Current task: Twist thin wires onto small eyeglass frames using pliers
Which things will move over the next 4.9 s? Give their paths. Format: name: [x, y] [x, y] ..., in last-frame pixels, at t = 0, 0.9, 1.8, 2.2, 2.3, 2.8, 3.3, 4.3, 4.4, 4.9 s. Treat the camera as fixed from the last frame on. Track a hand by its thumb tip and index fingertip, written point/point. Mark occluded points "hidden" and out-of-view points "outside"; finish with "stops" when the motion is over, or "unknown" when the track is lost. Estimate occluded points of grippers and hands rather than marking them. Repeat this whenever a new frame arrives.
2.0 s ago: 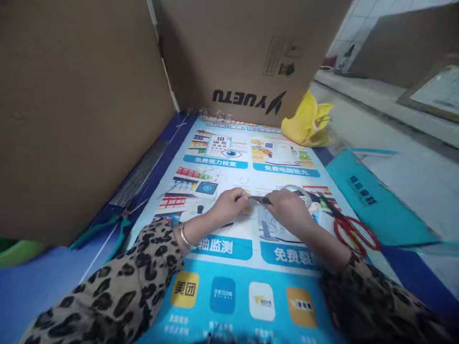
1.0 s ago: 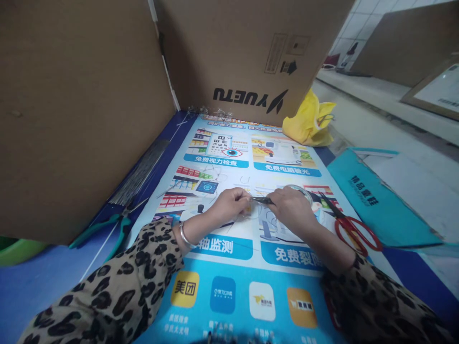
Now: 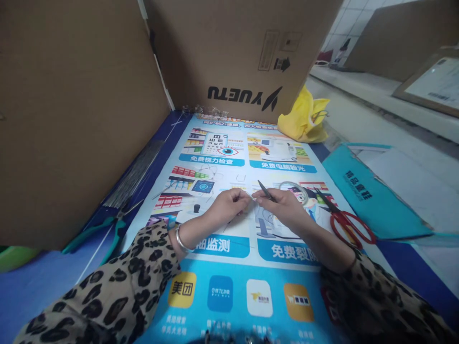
small needle-nose pliers: [268, 194] [265, 197] [262, 200] [261, 200] [261, 200] [260, 202] [263, 197] [266, 201] stops
thin wire eyeglass frame: [252, 199] [251, 201] [249, 201] [250, 201] [250, 202] [243, 209] [246, 194] [243, 191] [244, 193] [248, 202]
left hand: [251, 200]/[248, 203] [249, 204]/[252, 196] [248, 197]/[246, 195] [242, 201]/[254, 199] [240, 203]/[253, 201] [249, 194]/[250, 195] [239, 185]/[243, 186] [234, 182]/[237, 181] [237, 185]/[241, 183] [249, 198]/[250, 199]
right hand: [257, 199]/[253, 197] [260, 203]/[262, 208] [255, 206]/[264, 213] [256, 205]/[263, 212] [256, 205]/[264, 213] [253, 205]/[260, 212] [255, 201]/[255, 192] [254, 200]/[251, 201] [253, 201]/[251, 198] [252, 203]/[251, 206]

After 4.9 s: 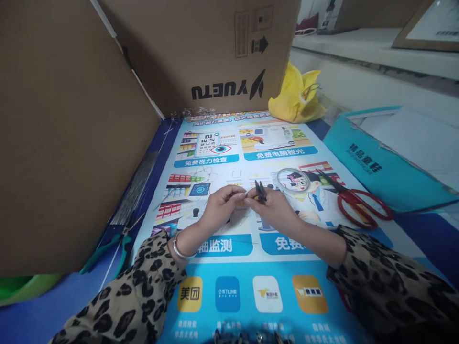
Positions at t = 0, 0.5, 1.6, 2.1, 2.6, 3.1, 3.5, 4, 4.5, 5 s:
small needle-nose pliers: [261, 194] [263, 191] [252, 195] [253, 195] [253, 196] [252, 196] [251, 196] [251, 197] [251, 198] [253, 195]
left hand: [243, 194]/[246, 195] [245, 195]/[245, 196] [237, 189]/[238, 190] [236, 188]/[237, 190] [234, 186]/[236, 188] [234, 186]/[236, 188] [235, 186]/[237, 189] [235, 187]/[236, 190] [235, 189]/[237, 189] [238, 189]/[239, 193]
right hand: [248, 199]/[248, 202] [248, 199]/[248, 201] [258, 196]/[260, 192] [259, 197]/[261, 196] stops

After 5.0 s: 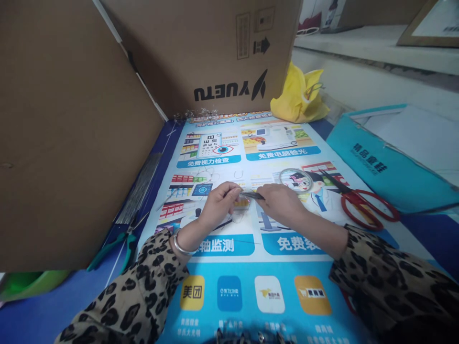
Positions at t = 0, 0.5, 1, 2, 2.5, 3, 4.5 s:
left hand: [240, 189]/[241, 193] [245, 196]/[244, 200] [242, 197]/[242, 202] [247, 199]/[244, 205] [240, 191]/[239, 193] [239, 194]/[241, 195] [237, 201]/[241, 203]
right hand: [258, 197]/[261, 198] [259, 198]/[261, 198] [260, 197]/[262, 197] [256, 199]/[259, 199] [260, 192]/[263, 191] [266, 188]/[266, 190] [266, 190]/[266, 192]

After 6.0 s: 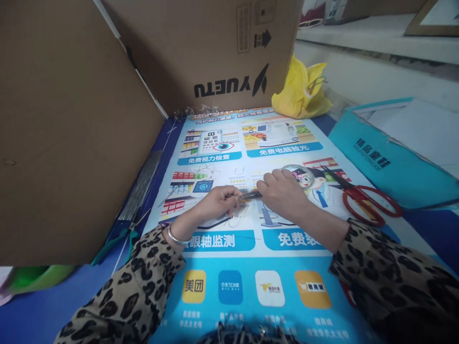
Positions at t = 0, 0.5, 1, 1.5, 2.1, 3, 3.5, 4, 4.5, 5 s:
small needle-nose pliers: [255, 194] [254, 193] [254, 193] [254, 194] [254, 194] [257, 192] [259, 188] [260, 186] [260, 192] [258, 194]
thin wire eyeglass frame: [238, 206] [238, 206] [238, 207] [238, 206] [237, 206] [241, 203] [236, 193] [244, 201] [244, 203] [244, 206]
left hand: [241, 199]/[240, 205] [239, 199]/[240, 204] [239, 200]/[239, 204] [239, 199]/[240, 203] [237, 200]/[239, 204] [240, 195]/[241, 193] [234, 182]/[232, 189] [247, 193]/[243, 200] stops
right hand: [265, 187]/[264, 190] [264, 189]/[264, 190] [263, 191]/[264, 191] [264, 188]/[264, 190] [264, 190]/[264, 190] [260, 194]/[264, 193] [262, 190]/[266, 191] [248, 197]/[251, 197] [250, 197]/[250, 198] [250, 198]/[251, 202]

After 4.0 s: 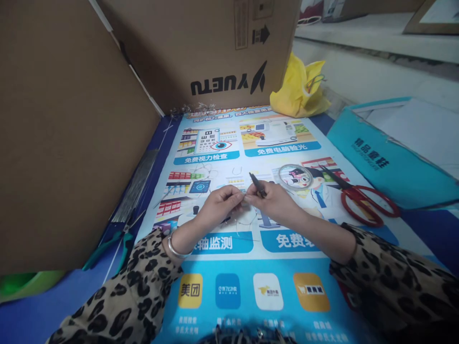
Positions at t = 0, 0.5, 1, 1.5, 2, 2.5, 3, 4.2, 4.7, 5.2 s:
small needle-nose pliers: [259, 187] [258, 192] [256, 195] [252, 201] [261, 193] [260, 191] [258, 192] [264, 186] [268, 186] [268, 186]
left hand: [245, 195]/[241, 201] [244, 193]/[240, 200] [245, 195]/[240, 201] [246, 200]/[239, 203] [244, 199]/[241, 202] [242, 195]/[238, 199] [236, 197]/[242, 197] [240, 192]/[237, 198] [237, 189]/[241, 194] [236, 189]/[239, 190]

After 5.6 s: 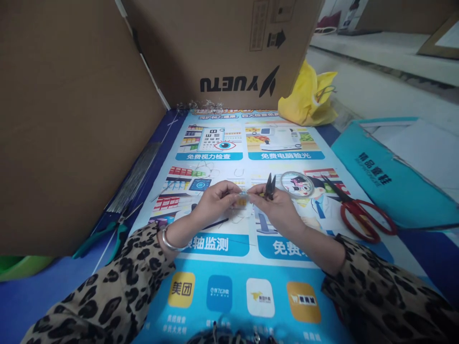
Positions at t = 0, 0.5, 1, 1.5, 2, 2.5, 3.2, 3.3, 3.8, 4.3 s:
left hand: [241, 196]/[239, 194] [244, 197]/[242, 195] [243, 194]/[238, 197] [240, 190]/[237, 197] [243, 192]/[239, 200] [243, 191]/[240, 201] [238, 187]/[233, 196] stops

